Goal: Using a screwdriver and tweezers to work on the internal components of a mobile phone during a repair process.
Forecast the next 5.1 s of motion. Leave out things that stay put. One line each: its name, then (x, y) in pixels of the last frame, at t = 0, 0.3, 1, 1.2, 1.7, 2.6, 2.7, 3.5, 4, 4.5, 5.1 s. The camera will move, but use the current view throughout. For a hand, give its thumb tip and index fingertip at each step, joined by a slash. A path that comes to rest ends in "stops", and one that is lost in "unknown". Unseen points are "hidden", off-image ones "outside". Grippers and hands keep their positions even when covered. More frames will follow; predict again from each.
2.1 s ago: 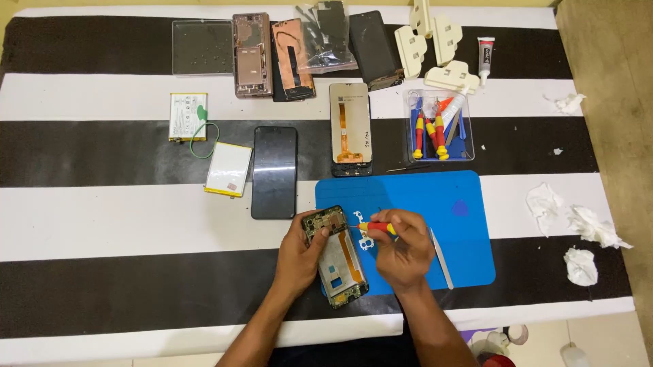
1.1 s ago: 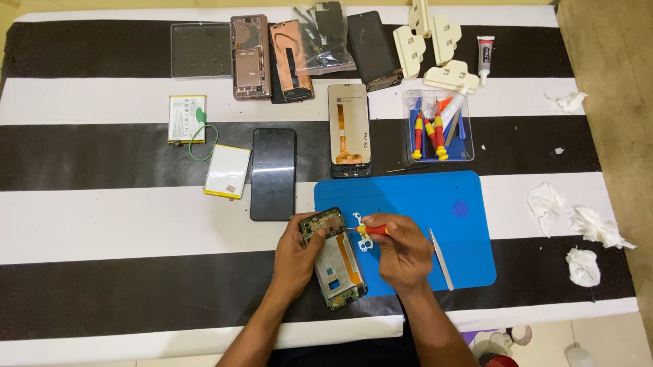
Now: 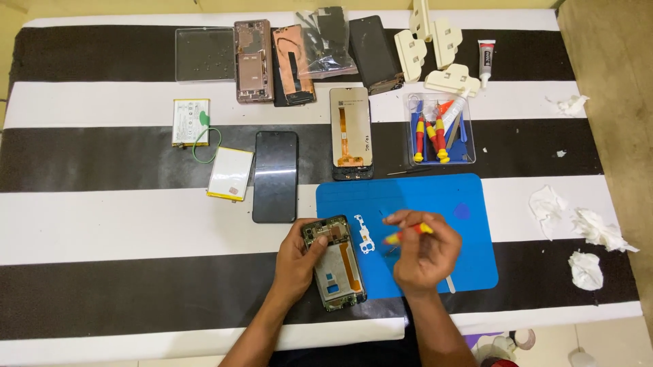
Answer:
red and yellow screwdriver: (404, 236) (392, 222) (366, 237) (366, 236) (365, 235) (370, 231) (371, 231) (371, 230) (372, 229) (376, 225) (399, 223)
left hand: (325, 233)/(326, 219) (326, 239)/(328, 226) (321, 246)/(323, 233) (324, 241)/(323, 233) (330, 241)/(325, 236) (316, 234)/(332, 231) (321, 236)/(334, 232) (315, 232)/(334, 230) (325, 242)/(334, 229) (324, 240)/(332, 227) (322, 239)/(328, 225)
right hand: (409, 224)/(427, 213) (393, 215)/(395, 196) (345, 235)/(346, 240) (345, 233)/(348, 240) (346, 234)/(350, 241) (352, 222)/(349, 232) (353, 223)/(350, 232) (352, 222)/(350, 230) (355, 223)/(350, 230) (361, 224)/(352, 213) (390, 219)/(384, 208)

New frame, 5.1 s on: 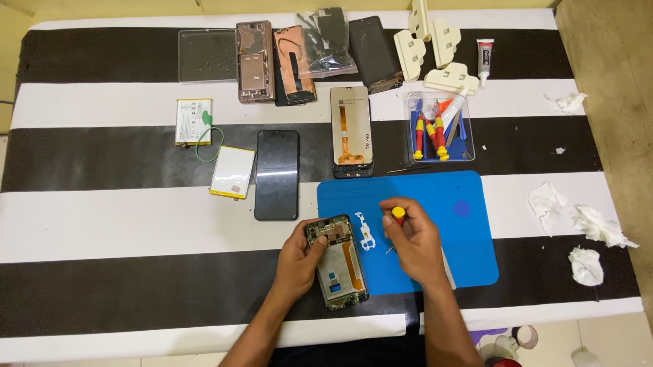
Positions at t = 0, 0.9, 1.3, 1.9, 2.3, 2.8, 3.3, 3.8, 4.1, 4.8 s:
red and yellow screwdriver: (398, 220) (401, 228) (390, 231) (386, 230) (382, 231) (383, 230) (391, 220) stops
right hand: (390, 216)/(384, 205) (397, 227)/(406, 218) (390, 227)/(404, 224) (385, 226)/(398, 226) (376, 225)/(392, 224) (378, 224)/(394, 223) (393, 214)/(406, 206) (396, 215)/(408, 207) (395, 209)/(406, 202) (394, 216)/(408, 208)

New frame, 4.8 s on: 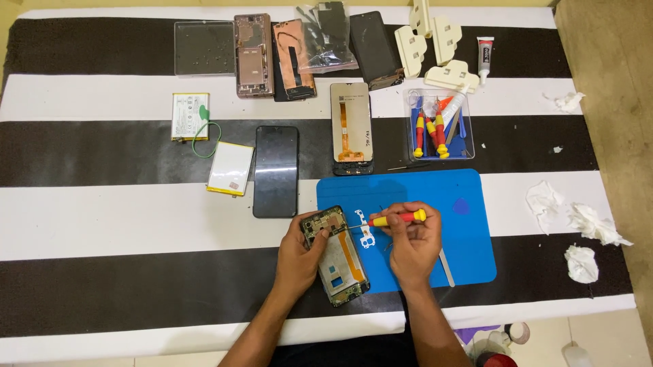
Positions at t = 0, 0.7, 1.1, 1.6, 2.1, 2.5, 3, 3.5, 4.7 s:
red and yellow screwdriver: (391, 219) (378, 234) (374, 233) (374, 232) (374, 227) (377, 225) stops
right hand: (396, 213)/(409, 205) (371, 235)/(392, 216) (373, 237)/(389, 220) (372, 237)/(394, 221) (380, 230)/(394, 215) (382, 230)/(393, 214) (373, 225)/(384, 208) (372, 226)/(388, 211) (384, 222)/(387, 210)

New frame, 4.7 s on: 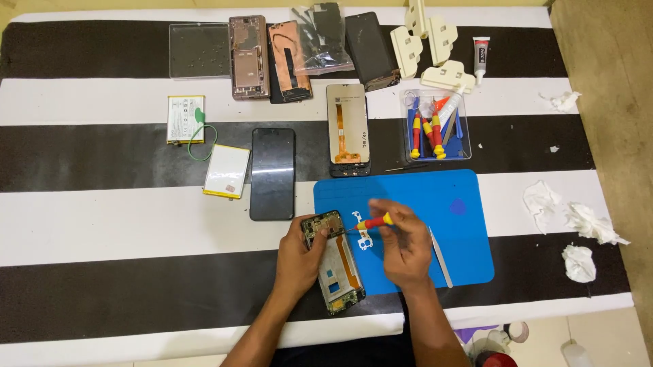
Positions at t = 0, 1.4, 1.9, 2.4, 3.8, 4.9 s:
right hand: (381, 225)/(383, 213) (374, 223)/(376, 211) (377, 224)/(381, 215) (396, 216)/(409, 222) (376, 236)/(373, 220) (375, 238)/(373, 228)

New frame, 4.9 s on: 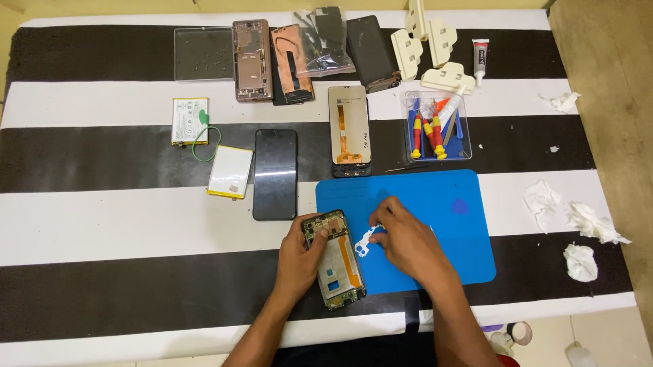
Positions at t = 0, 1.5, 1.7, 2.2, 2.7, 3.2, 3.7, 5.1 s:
silver-white camera cover bracket: (366, 239) (331, 227) stops
right hand: (375, 238)/(373, 228) (346, 222)/(338, 220) (341, 222)/(334, 221) (336, 227)/(334, 226) (334, 226)/(333, 231) (350, 225)/(343, 215) (350, 221)/(342, 217) (348, 225)/(339, 223)

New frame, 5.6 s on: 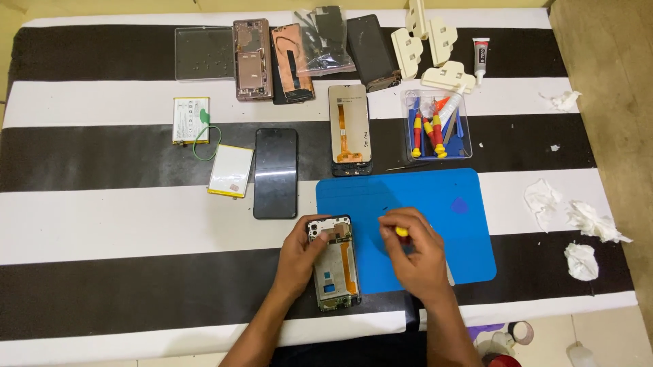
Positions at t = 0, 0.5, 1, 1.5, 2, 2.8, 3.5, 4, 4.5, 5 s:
red and yellow screwdriver: (401, 232) (399, 234) (389, 237) (384, 240) (378, 245) (387, 205) (407, 205) (427, 207) (423, 163) (407, 150)
right hand: (388, 228)/(380, 219) (386, 242)/(391, 206) (374, 240)/(403, 214) (369, 243)/(399, 222) (361, 250)/(382, 230) (376, 205)/(372, 202) (396, 205)/(397, 194) (427, 208)/(455, 186) (418, 167)/(451, 142) (402, 150)/(430, 138)

